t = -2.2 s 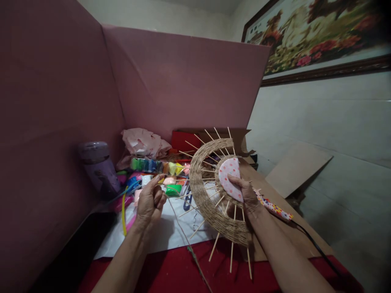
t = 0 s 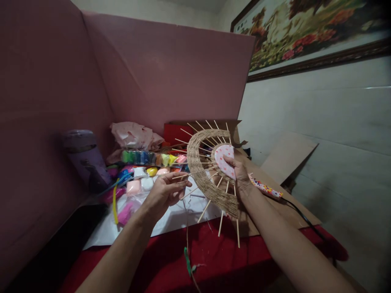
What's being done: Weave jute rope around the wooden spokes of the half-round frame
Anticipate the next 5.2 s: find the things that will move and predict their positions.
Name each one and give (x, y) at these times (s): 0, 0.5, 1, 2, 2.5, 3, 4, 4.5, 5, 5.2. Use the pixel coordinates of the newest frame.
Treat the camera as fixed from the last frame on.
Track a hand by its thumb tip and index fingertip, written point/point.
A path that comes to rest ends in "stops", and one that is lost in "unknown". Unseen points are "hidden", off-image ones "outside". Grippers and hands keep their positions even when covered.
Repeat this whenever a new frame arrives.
jute rope: (186, 220) (189, 229) (186, 227) (184, 225) (182, 221) (181, 216) (180, 234) (178, 229) (175, 236) (176, 237)
left hand: (189, 185)/(189, 177) (196, 190)/(194, 194) (194, 189)/(192, 193) (192, 185)/(190, 191) (185, 180)/(183, 181) (182, 176)/(179, 175) (191, 184)/(194, 182) (194, 184)/(196, 187) (192, 183)/(188, 182) (191, 183)/(187, 181)

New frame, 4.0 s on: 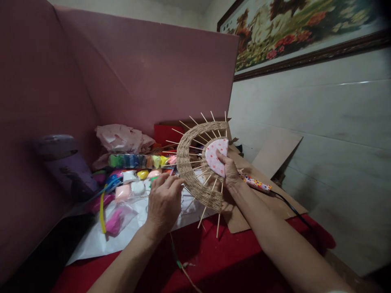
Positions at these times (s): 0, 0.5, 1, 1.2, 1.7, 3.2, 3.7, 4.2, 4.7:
jute rope: (172, 238) (170, 233) (166, 241) (167, 241) (169, 241) (176, 235) (177, 231) stops

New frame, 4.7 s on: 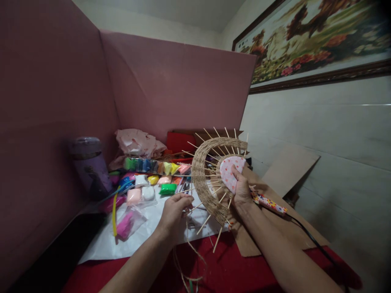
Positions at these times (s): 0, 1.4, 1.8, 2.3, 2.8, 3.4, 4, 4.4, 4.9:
jute rope: (189, 242) (188, 240) (188, 241) (189, 243) (191, 246) (192, 248) (195, 255) (197, 256) (199, 256)
left hand: (194, 200)/(193, 199) (188, 200)/(187, 205) (189, 200)/(187, 204) (194, 200)/(193, 200) (198, 199)/(196, 201) (202, 199)/(198, 203) (197, 203)/(200, 204) (200, 203)/(201, 206) (199, 207)/(203, 204)

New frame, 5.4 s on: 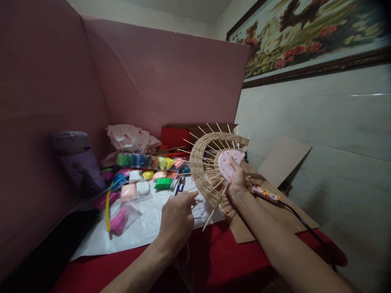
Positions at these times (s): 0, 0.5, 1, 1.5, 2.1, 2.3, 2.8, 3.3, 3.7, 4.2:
half-round woven frame with wooden spokes: (216, 167) (220, 167) (220, 167) (220, 167) (222, 167) (221, 167) (222, 167) (224, 164) stops
jute rope: (188, 248) (192, 241) (191, 239) (194, 239) (193, 242) (196, 243) (203, 213) (203, 213) (203, 212) (204, 205)
left hand: (190, 203)/(201, 194) (203, 200)/(203, 196) (206, 200)/(206, 199) (206, 199)/(205, 200) (200, 195)/(202, 199) (202, 200)/(204, 197) (203, 208)/(211, 203) (206, 206)/(207, 198) (207, 206)/(205, 202) (201, 210)/(212, 198)
right hand: (229, 158)/(227, 156) (233, 157)/(229, 155) (234, 157)/(231, 156) (235, 158)/(231, 157) (237, 158)/(233, 158) (237, 158)/(233, 157) (239, 159)/(234, 158) (241, 160)/(236, 158) stops

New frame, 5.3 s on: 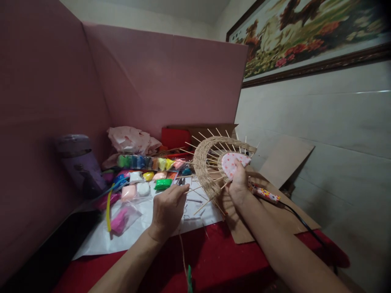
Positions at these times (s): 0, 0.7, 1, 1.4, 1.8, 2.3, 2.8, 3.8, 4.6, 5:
half-round woven frame with wooden spokes: (220, 167) (222, 165) (223, 164) (219, 168) (214, 169) (209, 172) (210, 171) (210, 172) (208, 174) (205, 175)
jute rope: (181, 244) (177, 248) (176, 249) (181, 244) (179, 246) (179, 246) (175, 244) (169, 240) stops
left hand: (186, 192)/(191, 187) (182, 194)/(183, 198) (183, 196)/(182, 201) (187, 191)/(189, 192) (197, 193)/(193, 197) (195, 191)/(191, 194) (191, 190)/(188, 195) (175, 180)/(173, 186) (170, 178)/(168, 179) (173, 180)/(172, 180)
right hand: (235, 158)/(230, 158) (237, 159)/(234, 158) (237, 158)/(235, 158) (233, 159)/(230, 158) (228, 160)/(224, 157) (223, 163)/(219, 161) (223, 162)/(220, 160) (222, 163)/(219, 162) (221, 163)/(219, 162) (218, 163)/(215, 161)

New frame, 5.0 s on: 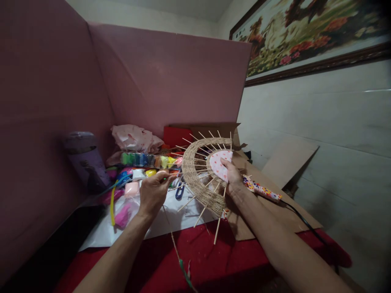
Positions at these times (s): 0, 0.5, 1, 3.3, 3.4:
jute rope: (172, 233) (173, 234) (173, 235) (161, 239) (166, 240)
right hand: (219, 161)/(217, 159) (218, 162)/(215, 160) (216, 164)/(213, 162) (211, 165)/(206, 161) (213, 165)/(208, 162)

